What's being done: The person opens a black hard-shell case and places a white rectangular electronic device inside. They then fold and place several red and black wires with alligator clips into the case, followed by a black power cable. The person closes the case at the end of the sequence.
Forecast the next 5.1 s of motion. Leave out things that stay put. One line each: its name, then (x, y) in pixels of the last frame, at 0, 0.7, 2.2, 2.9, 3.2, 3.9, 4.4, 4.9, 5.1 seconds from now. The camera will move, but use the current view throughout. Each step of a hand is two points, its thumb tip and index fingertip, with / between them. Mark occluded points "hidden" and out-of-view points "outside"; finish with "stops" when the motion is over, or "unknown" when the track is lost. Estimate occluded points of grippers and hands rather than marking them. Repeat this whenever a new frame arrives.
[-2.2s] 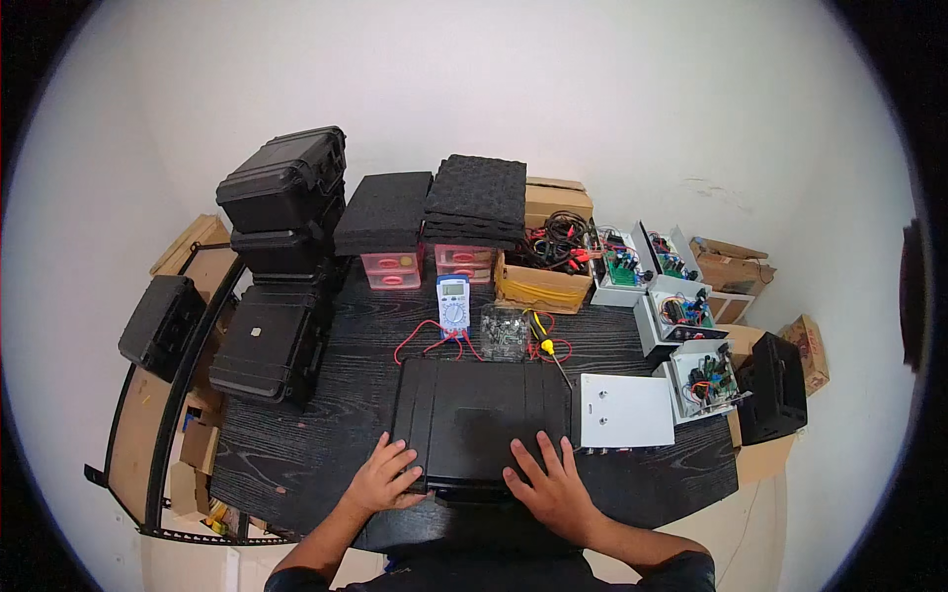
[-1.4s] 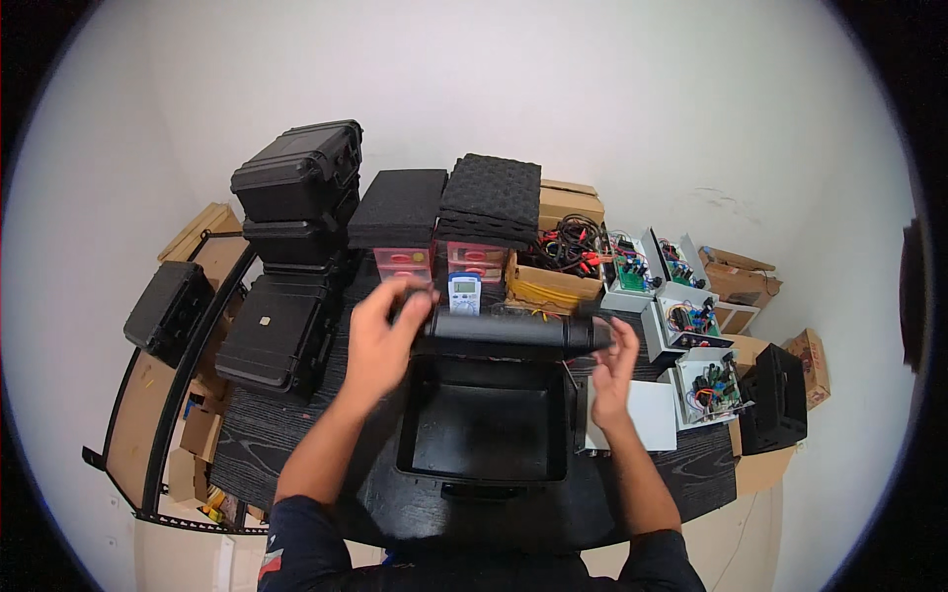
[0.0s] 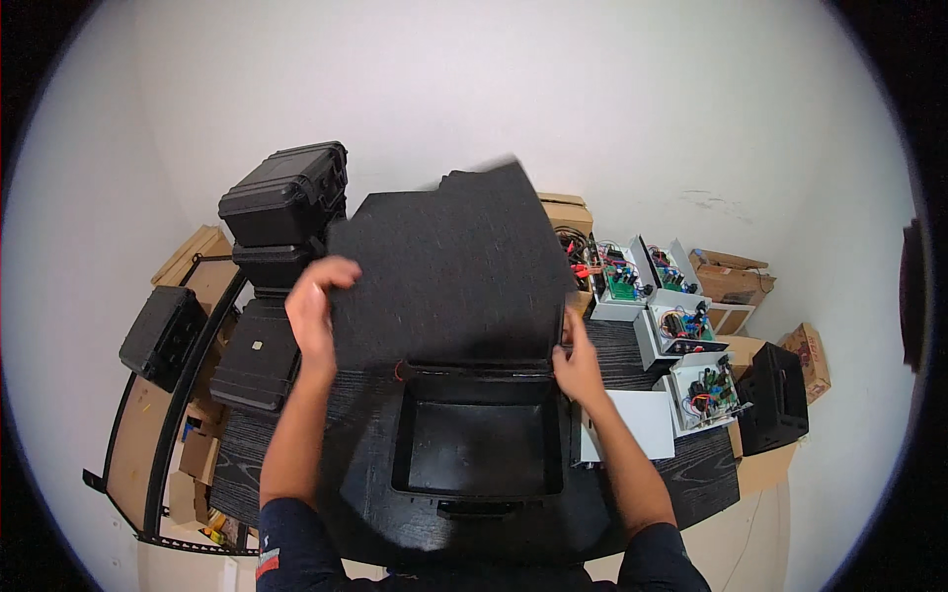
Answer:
black hard-shell case: (480, 407) (481, 376) stops
flat black foam sheet: (449, 274) (482, 435) (484, 445) stops
egg-crate foam sheet: hidden (481, 203) (481, 308) stops
black foam insert with cutouts: (775, 394) (775, 394) (775, 394) (775, 394) (775, 394) (775, 394) (776, 399) (770, 284) (709, 261)
left hand: (315, 286)/(347, 282) (453, 449)/(449, 433) (456, 390)/(448, 351) (457, 394)/(446, 345) (459, 395)/(448, 347) (444, 399)/(442, 358) (442, 397)/(440, 358) (464, 407)/(464, 365) (489, 432)/(492, 361)
right hand: (557, 350)/(567, 309) (500, 234)/(497, 219) (548, 321)/(538, 304) (484, 329)/(473, 298) (468, 328)/(461, 304) (701, 346)/(708, 333) (765, 423)/(785, 396) (749, 333)/(759, 322) (686, 332)/(712, 299)

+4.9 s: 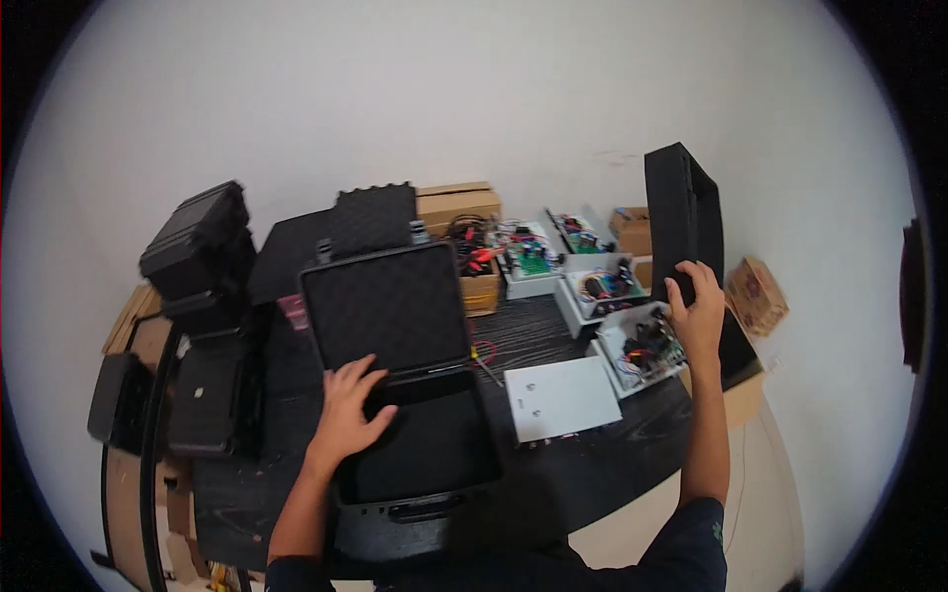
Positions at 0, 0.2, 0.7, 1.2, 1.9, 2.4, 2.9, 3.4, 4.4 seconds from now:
black foam insert with cutouts: (684, 225) (595, 216) (374, 383) (371, 382) (409, 423) (413, 430) (413, 436) stops
left hand: (390, 413)/(381, 372) (412, 434)/(394, 365) (386, 442)/(287, 358) (299, 416)/(274, 350) (352, 445)/(319, 385) (353, 439)/(330, 395) (395, 465)/(365, 410) (412, 416)/(407, 403) (403, 414)/(399, 399)
right hand: (672, 280)/(682, 266) (586, 295)/(610, 255) (398, 433)/(363, 358) (444, 340)/(434, 274) (483, 407)/(459, 358) (480, 400)/(464, 364) (462, 455)/(450, 407) (471, 430)/(452, 397) (456, 398)/(445, 388)

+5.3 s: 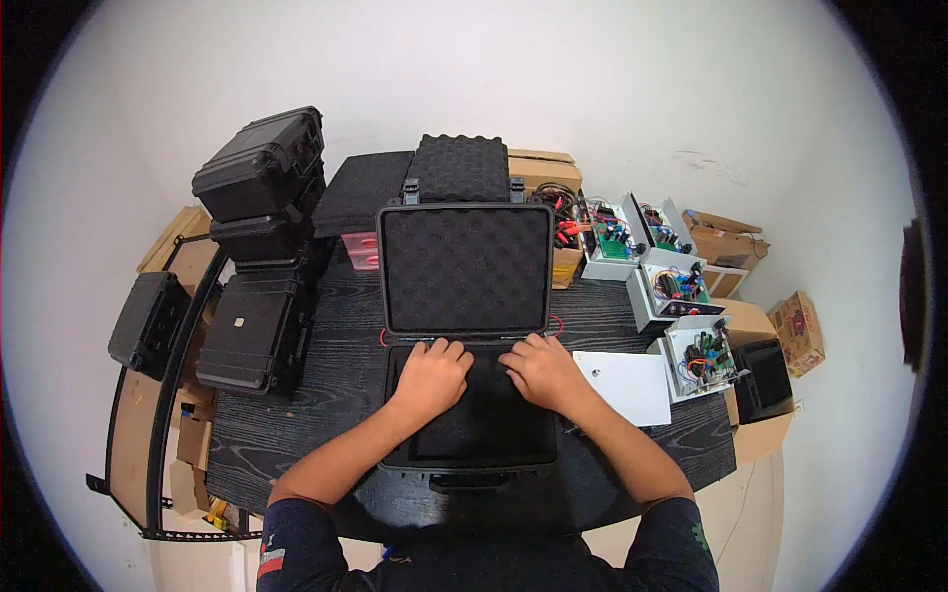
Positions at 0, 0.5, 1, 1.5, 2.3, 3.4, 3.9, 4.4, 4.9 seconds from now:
white rectangular electronic device: (624, 388) (624, 388) (624, 388) (624, 388) (615, 378) (486, 406) (475, 412) stops
left hand: (458, 377)/(463, 362) (465, 378)/(476, 353) (464, 373)/(491, 354) (456, 373)/(462, 345) (419, 407)/(422, 381) (411, 399)/(413, 373) (411, 402)/(414, 375) (455, 451)/(457, 386) (460, 487)/(449, 393)
right hand: (513, 375)/(505, 361) (513, 372)/(506, 359) (514, 371)/(506, 357) (535, 371)/(532, 344) (619, 423)/(613, 341) (491, 443)/(447, 358) (477, 457)/(440, 386) (501, 469)/(500, 448) (520, 482)/(526, 461)

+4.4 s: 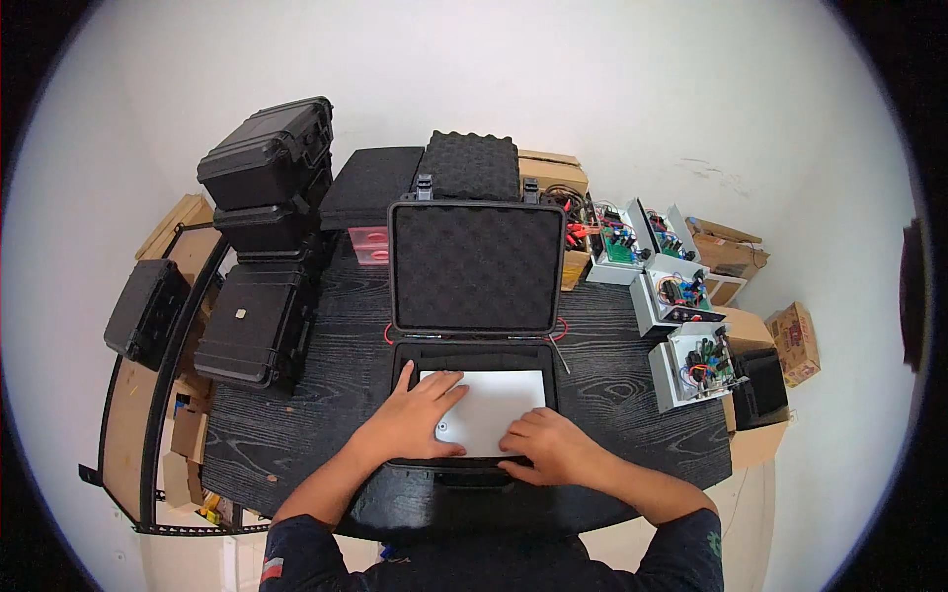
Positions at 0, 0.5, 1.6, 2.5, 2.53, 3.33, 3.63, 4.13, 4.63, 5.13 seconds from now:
red and black alligator-clip wire: hidden hidden (574, 226) (580, 301) (568, 313) (518, 349) (489, 357) (470, 305) (514, 365) (498, 376)
left hand: (458, 450)/(462, 385) (463, 486)/(454, 392) (461, 473)/(452, 386) (487, 417)/(480, 351) (492, 409)/(485, 346) (462, 337)/(477, 345) (457, 337)/(476, 344) (354, 298)/(375, 303) (454, 350)/(470, 361) (470, 357)/(471, 337)
right hand: (505, 469)/(504, 448) (523, 482)/(529, 461) (569, 211)/(573, 207) (619, 270)/(614, 265) (611, 278)/(605, 272) (615, 313)/(618, 303) (511, 359)/(499, 339) (566, 327)/(562, 328) (545, 340)/(542, 323) (501, 357)/(494, 329)

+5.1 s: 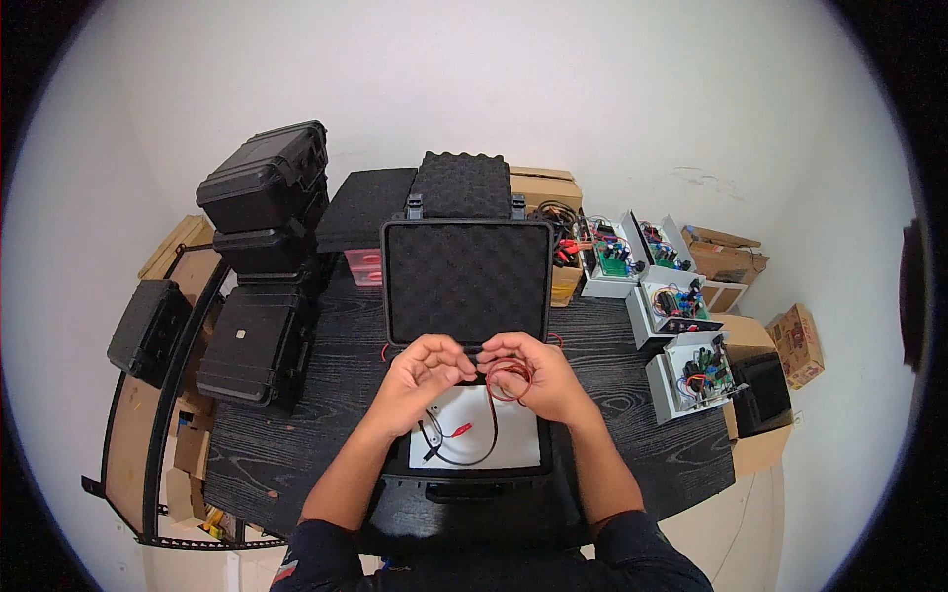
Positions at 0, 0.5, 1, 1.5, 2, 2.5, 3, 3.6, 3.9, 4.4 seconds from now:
red and black alligator-clip wire: (489, 394) (475, 383) (487, 351) (495, 383) (505, 356) (515, 342) (481, 359) (455, 374) stops
left hand: (461, 376)/(461, 356) (469, 379)/(477, 363) (412, 358)/(426, 365) (455, 377)/(467, 391) (461, 380)/(469, 401) (457, 381)/(466, 396) (418, 366)/(453, 344) (398, 339)/(406, 338) (430, 347)/(420, 311) (456, 359)/(458, 341)
right hand: (492, 374)/(484, 347) (495, 382)/(494, 358) (595, 313)/(599, 315) (530, 356)/(527, 331) (559, 327)/(554, 320) (595, 308)/(596, 295) (479, 370)/(467, 355) (474, 390)/(476, 381) (464, 402)/(465, 390) (468, 399)/(465, 387)

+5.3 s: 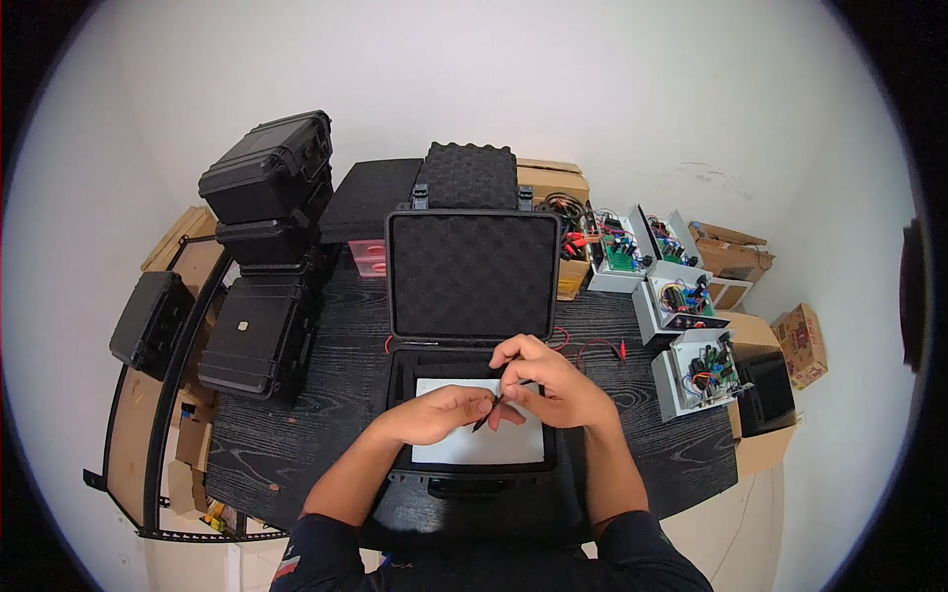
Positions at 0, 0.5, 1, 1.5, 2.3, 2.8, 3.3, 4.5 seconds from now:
red and black alligator-clip wire: (498, 397) (475, 379) (443, 342) (471, 361) (495, 358) (492, 358) (491, 355) (490, 371)
left hand: (493, 399)/(499, 424) (455, 382)/(462, 420) (386, 327)/(401, 306) (470, 365)/(480, 357) (473, 371)/(475, 391) (471, 372)/(470, 393) (473, 376)/(473, 395) (481, 379)/(483, 398)
right hand: (504, 392)/(508, 393) (497, 373)/(504, 378) (493, 361)/(490, 355) (486, 391)/(486, 382) (544, 343)/(547, 339) (566, 351)/(566, 345) (555, 353)/(563, 338) (535, 380)/(528, 349)

